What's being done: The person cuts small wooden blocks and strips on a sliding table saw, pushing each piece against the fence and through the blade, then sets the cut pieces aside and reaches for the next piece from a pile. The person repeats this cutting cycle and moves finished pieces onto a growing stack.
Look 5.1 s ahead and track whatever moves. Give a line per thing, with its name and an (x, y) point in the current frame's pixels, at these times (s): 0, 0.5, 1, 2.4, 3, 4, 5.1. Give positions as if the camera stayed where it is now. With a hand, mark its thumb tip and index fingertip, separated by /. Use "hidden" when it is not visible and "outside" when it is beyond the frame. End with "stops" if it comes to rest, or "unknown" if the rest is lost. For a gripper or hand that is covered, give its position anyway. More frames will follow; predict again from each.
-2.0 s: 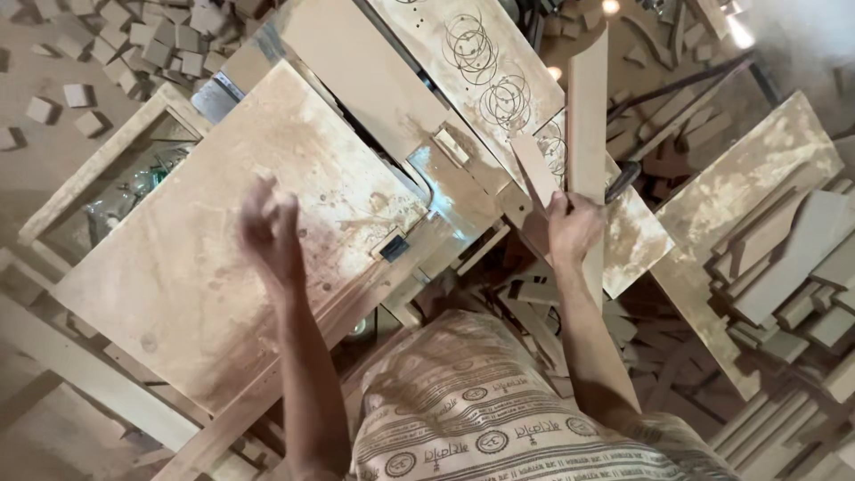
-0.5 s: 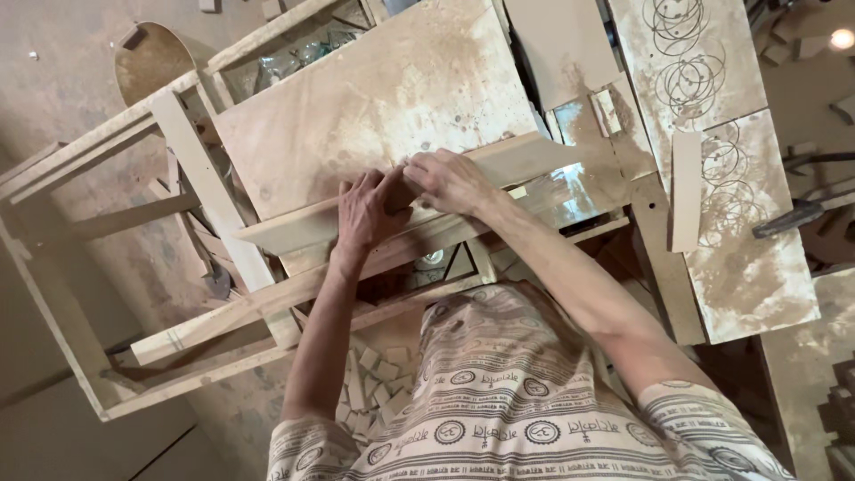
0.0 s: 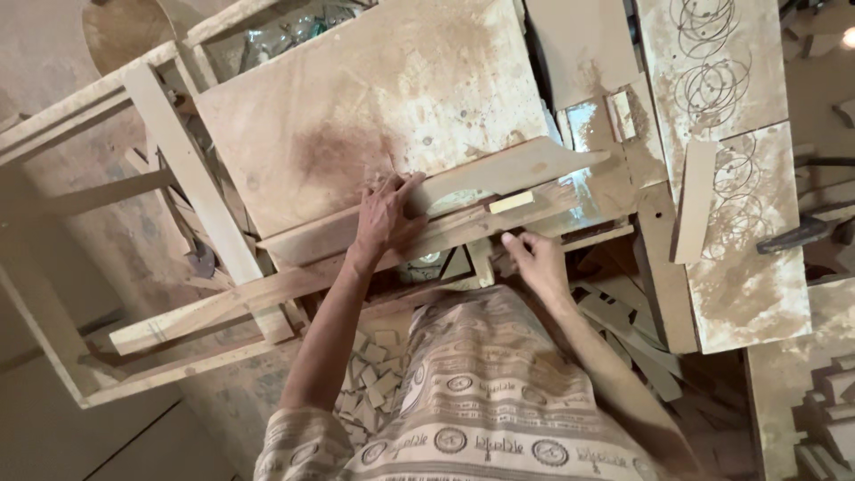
long wooden board with curved cutout: (427, 198) (442, 194) (442, 180) (440, 181) (414, 119) (452, 182) (431, 199)
sliding saw table with wooden fence: (374, 114) (384, 104) (388, 92) (379, 98) (358, 33) (376, 119) (380, 115)
left hand: (421, 220)/(419, 176) (441, 211)/(430, 170) (433, 197)/(427, 158) (445, 193)/(437, 155) (421, 131)/(417, 93) (478, 187)/(462, 153) (434, 200)/(433, 201)
right hand: (503, 237)/(503, 246) (515, 217)/(507, 241) (510, 204)/(503, 230) (512, 208)/(507, 232) (491, 138)/(487, 168) (514, 208)/(512, 234) (514, 207)/(511, 232)

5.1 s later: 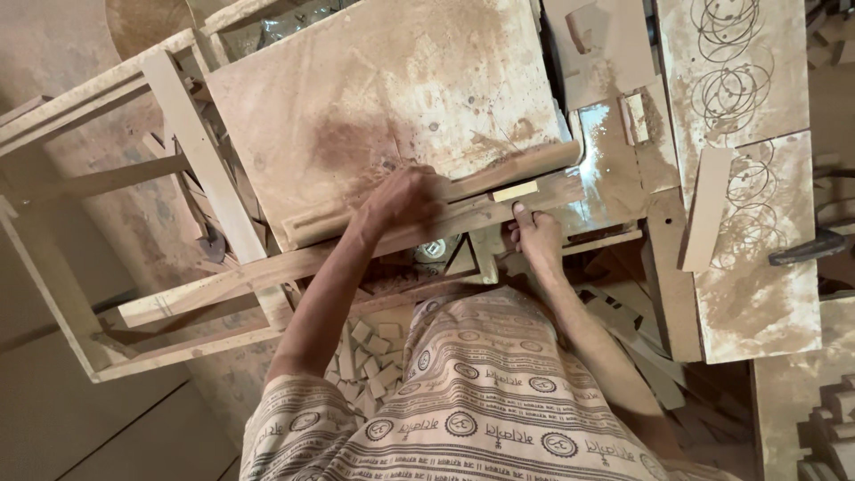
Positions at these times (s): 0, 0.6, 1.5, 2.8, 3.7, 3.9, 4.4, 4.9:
long wooden board with curved cutout: (434, 194) (453, 186) (480, 177) (447, 170) (447, 179) (445, 181) (467, 170) (344, 144)
thin flat wooden strip: (707, 210) (707, 210) (707, 210) (716, 193) hidden hidden hidden (738, 205)
left hand: (437, 195)/(436, 196) (462, 171)/(480, 169) (477, 176)/(468, 149) (486, 158)/(480, 131) (455, 188)/(439, 149) (439, 199)/(423, 158) (439, 182)/(421, 152) (348, 186)/(350, 153)
right hand: (518, 206)/(513, 230) (515, 208)/(512, 233) (515, 205)/(511, 230) (698, 218)/(730, 221) outside outside (739, 224)/(746, 224) (440, 237)/(443, 182)

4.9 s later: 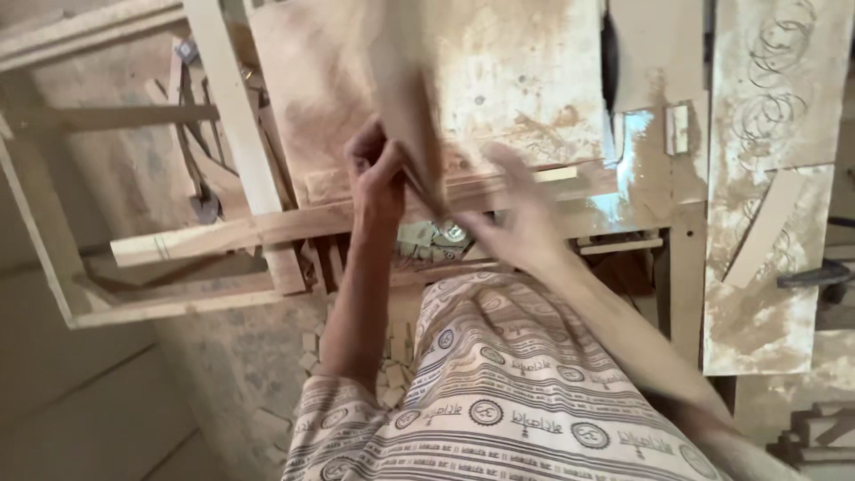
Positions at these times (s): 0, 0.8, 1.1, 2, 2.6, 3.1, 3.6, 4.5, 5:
long wooden board with curved cutout: (405, 100) (451, 152) (489, 156) (507, 156) (493, 145) (498, 157) (498, 154) (498, 156) (543, 146)
sliding saw table with wooden fence: (434, 80) (434, 80) (434, 80) (451, 58) (443, 46) (446, 59) (446, 58) (439, 56) (436, 69)
left hand: (402, 145)/(408, 112) (431, 152)/(420, 129) (474, 156)/(467, 136) (480, 156)/(481, 127) (475, 145)/(479, 117) (475, 166)/(477, 133) (477, 162)/(480, 128) (475, 157)/(474, 135) (521, 156)/(513, 122)
right hand: (480, 216)/(492, 160) (489, 195)/(488, 136) (535, 228)/(539, 231) (532, 190)/(518, 214) (530, 177)/(518, 201) (527, 199)/(516, 222) (530, 193)/(518, 217) (538, 190)/(527, 216) (540, 185)/(530, 211)

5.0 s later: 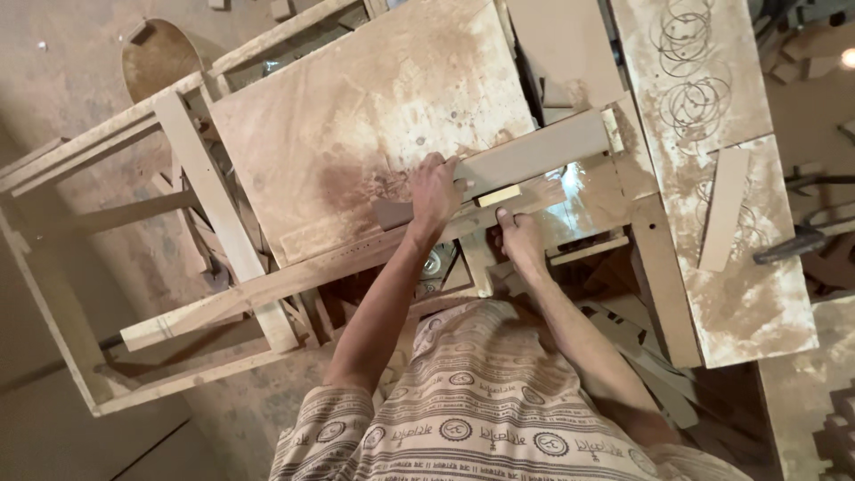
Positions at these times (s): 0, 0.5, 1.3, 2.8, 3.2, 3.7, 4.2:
long wooden board with curved cutout: (492, 170) (430, 67) (500, 164) (473, 179) (471, 186) (464, 191) (476, 198)
thin flat wooden strip: (723, 210) (723, 210) (723, 210) (726, 205) (701, 112) (720, 133) (737, 151)
sliding saw table with wooden fence: (374, 123) (332, 16) (366, 126) (362, 135) stops
small wooden block: hidden hidden hidden (560, 51) (560, 51) outside hidden
left hand: (473, 183)/(459, 154) (430, 70)/(425, 47) (468, 187)/(461, 171) (459, 186)/(450, 175) (457, 205)/(458, 186) (439, 213)/(435, 196) (435, 224)/(439, 203)
right hand: (499, 206)/(496, 232) (459, 86)/(456, 110) (498, 200)/(494, 225) (699, 232)/(737, 232) (738, 126)/(752, 133) outside (757, 184)/(756, 181)

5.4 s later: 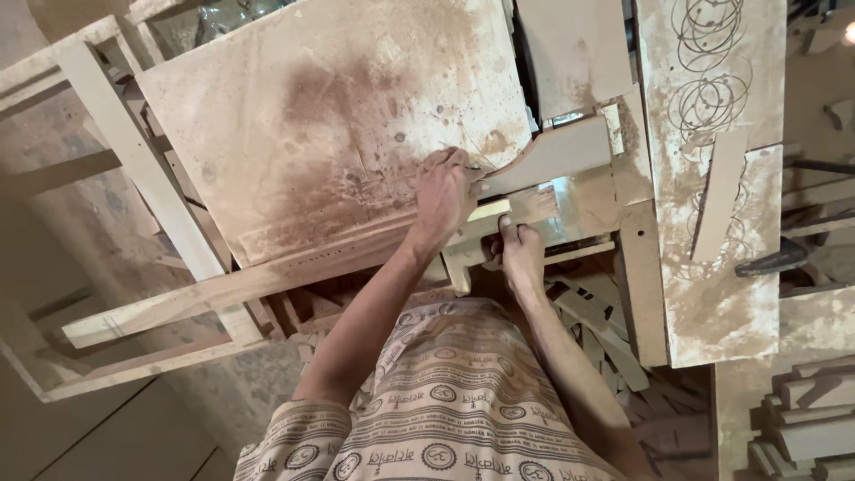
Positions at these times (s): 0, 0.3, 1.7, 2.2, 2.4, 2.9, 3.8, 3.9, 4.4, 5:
long wooden board with curved cutout: (528, 164) (528, 160) (492, 169) (484, 176) (464, 169) (398, 178) (392, 182) (465, 229) outside hidden
thin flat wooden strip: (719, 196) (719, 196) (725, 180) (779, 129) (717, 77) outside (784, 64) (708, 197) (642, 315) (608, 317)
sliding saw table with wooden fence: (341, 123) (337, 120) (350, 105) (347, 114) stops
small wooden block: hidden hidden (568, 33) (568, 33) (568, 33) outside hidden hidden hidden hidden
left hand: (484, 183)/(470, 168) (479, 182)/(469, 167) (471, 171)/(475, 153) (451, 188)/(455, 156) (448, 185)/(438, 154) (378, 203)/(361, 186) (350, 202)/(345, 186) (410, 221)/(412, 202) outside (527, 332)/(527, 318)
right hand: (505, 216)/(497, 241) (502, 212)/(495, 237) (658, 201)/(668, 199) (789, 179)/(789, 170) (762, 88)/(775, 84) outside (777, 124)/(779, 127) (714, 231)/(707, 233) (648, 330)/(636, 327) (622, 355)/(615, 350)

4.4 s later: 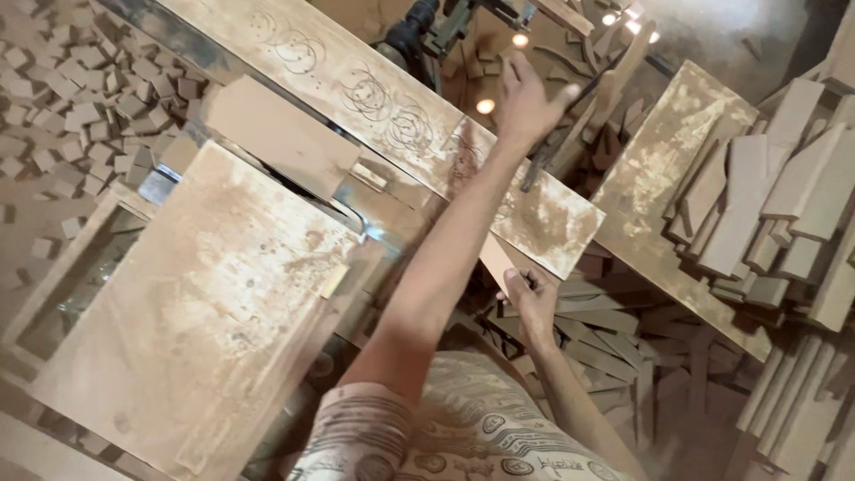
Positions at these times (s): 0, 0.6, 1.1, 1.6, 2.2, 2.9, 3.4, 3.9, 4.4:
thin flat wooden strip: (502, 267) (483, 287) (405, 309) (366, 300) (417, 315) (453, 200) (496, 208) (477, 200) (477, 200)
left hand: (576, 92)/(518, 51) (438, 346)/(437, 337) (418, 335)/(415, 322) (398, 331)/(386, 320) (458, 359)/(447, 347) (435, 375)/(426, 357) (410, 365)/(408, 349) (461, 353)/(461, 336) (610, 229)/(607, 207)
right hand: (512, 273)/(507, 278) (515, 304)/(510, 306) (434, 331)/(435, 333) (388, 354)/(388, 353) (418, 320)/(419, 318) (476, 213)/(477, 204) (492, 231)/(506, 222) (601, 349)/(616, 349) (687, 249)/(702, 255)

